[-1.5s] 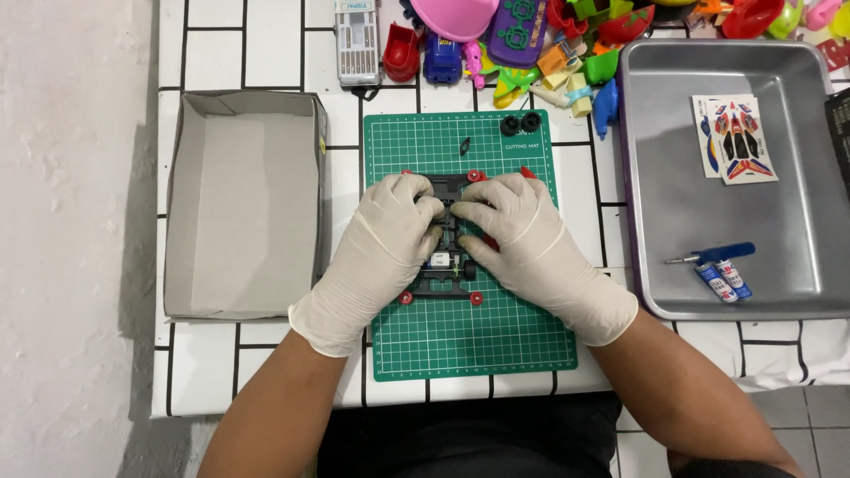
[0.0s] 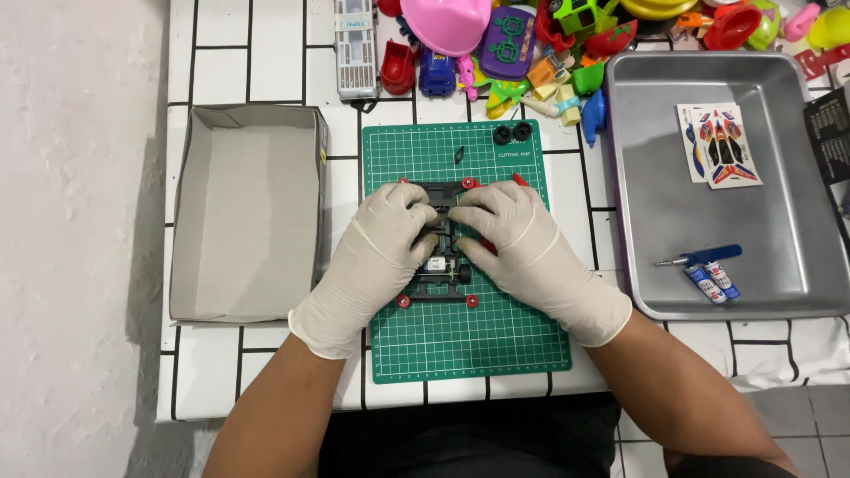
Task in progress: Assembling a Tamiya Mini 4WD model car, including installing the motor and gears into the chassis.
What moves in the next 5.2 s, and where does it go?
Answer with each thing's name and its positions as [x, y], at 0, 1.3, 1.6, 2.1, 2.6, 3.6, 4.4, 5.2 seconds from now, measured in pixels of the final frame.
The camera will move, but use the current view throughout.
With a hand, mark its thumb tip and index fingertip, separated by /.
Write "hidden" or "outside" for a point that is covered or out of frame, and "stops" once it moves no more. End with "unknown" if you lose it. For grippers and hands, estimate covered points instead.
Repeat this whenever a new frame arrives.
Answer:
black Mini 4WD chassis with motor and red rollers: [440, 244] [447, 253] [447, 253] [442, 253] [444, 237] [441, 208] [449, 223] [457, 215]
black wheel on metal axle: [502, 134] [514, 136] [538, 154] [553, 171] [545, 174] [563, 170] [573, 194] [525, 172]
left hand: [436, 234]/[433, 227] [512, 121]/[513, 114] [525, 117]/[523, 114] [441, 216]/[402, 175] [461, 239]/[404, 176] [462, 204]/[438, 166] [467, 202]/[472, 173] [479, 201]/[478, 165]
right hand: [460, 239]/[454, 219] [526, 183]/[531, 155] [519, 179]/[555, 130] [529, 174]/[546, 149] [524, 178]/[543, 149] [543, 170]/[580, 142] [560, 198]/[571, 177] [521, 181]/[527, 153]

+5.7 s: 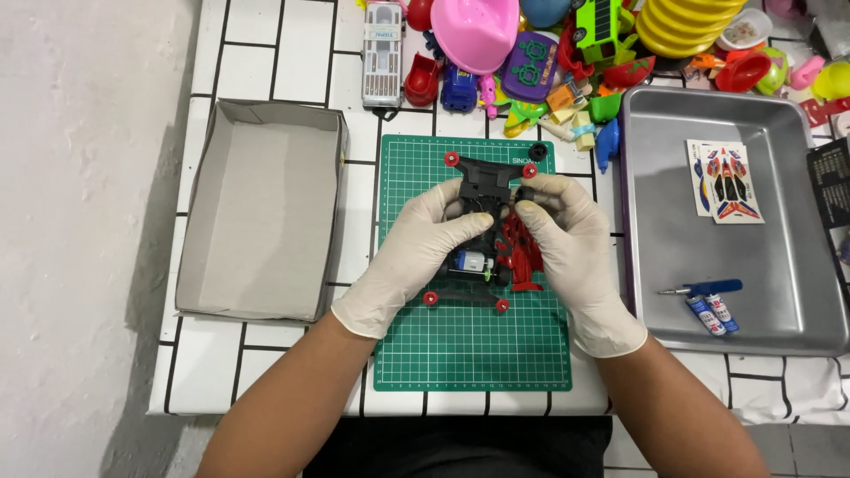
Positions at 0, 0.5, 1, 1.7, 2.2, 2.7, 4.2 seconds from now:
black Mini 4WD chassis with motor and red rollers: [478, 234] [477, 234] [479, 237] [497, 259] [493, 260] [487, 260] [485, 247]
black wheel on metal axle: [523, 195] [522, 197] [517, 198] [512, 208] hidden hidden [535, 203]
left hand: [504, 224]/[499, 184] [498, 222]/[491, 181] [502, 223]/[494, 183] [506, 254]/[516, 213] [500, 251]/[517, 228] [488, 247]/[510, 224] [477, 238]/[501, 212]
right hand: [518, 204]/[525, 182] [517, 205]/[522, 184] [512, 207]/[514, 190] [529, 196]/[544, 177] [496, 233]/[500, 201] [531, 215]/[543, 159] [534, 207]/[537, 187]

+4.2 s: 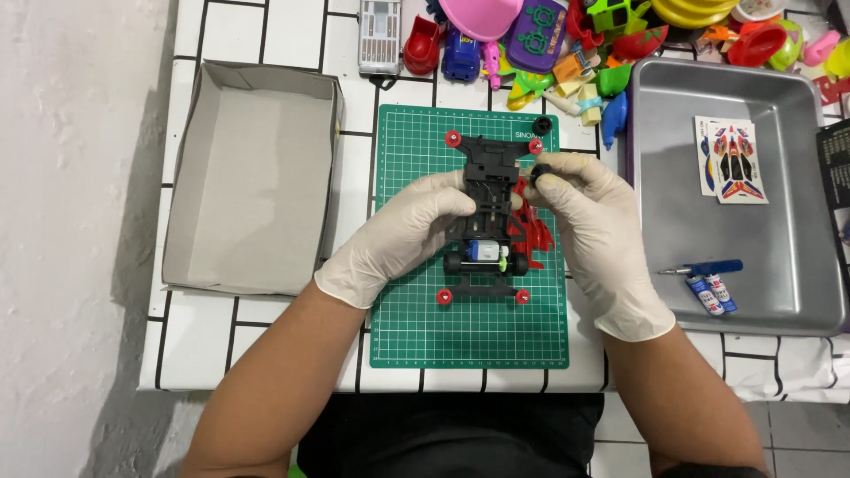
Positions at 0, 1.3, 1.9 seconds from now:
black wheel on metal axle: [541, 174] [531, 177] [516, 180]
left hand: [479, 209]/[505, 182] [496, 217]/[521, 186] [473, 225]/[501, 196]
right hand: [539, 178]/[543, 157] [533, 179]/[537, 167] [527, 189]/[525, 188]

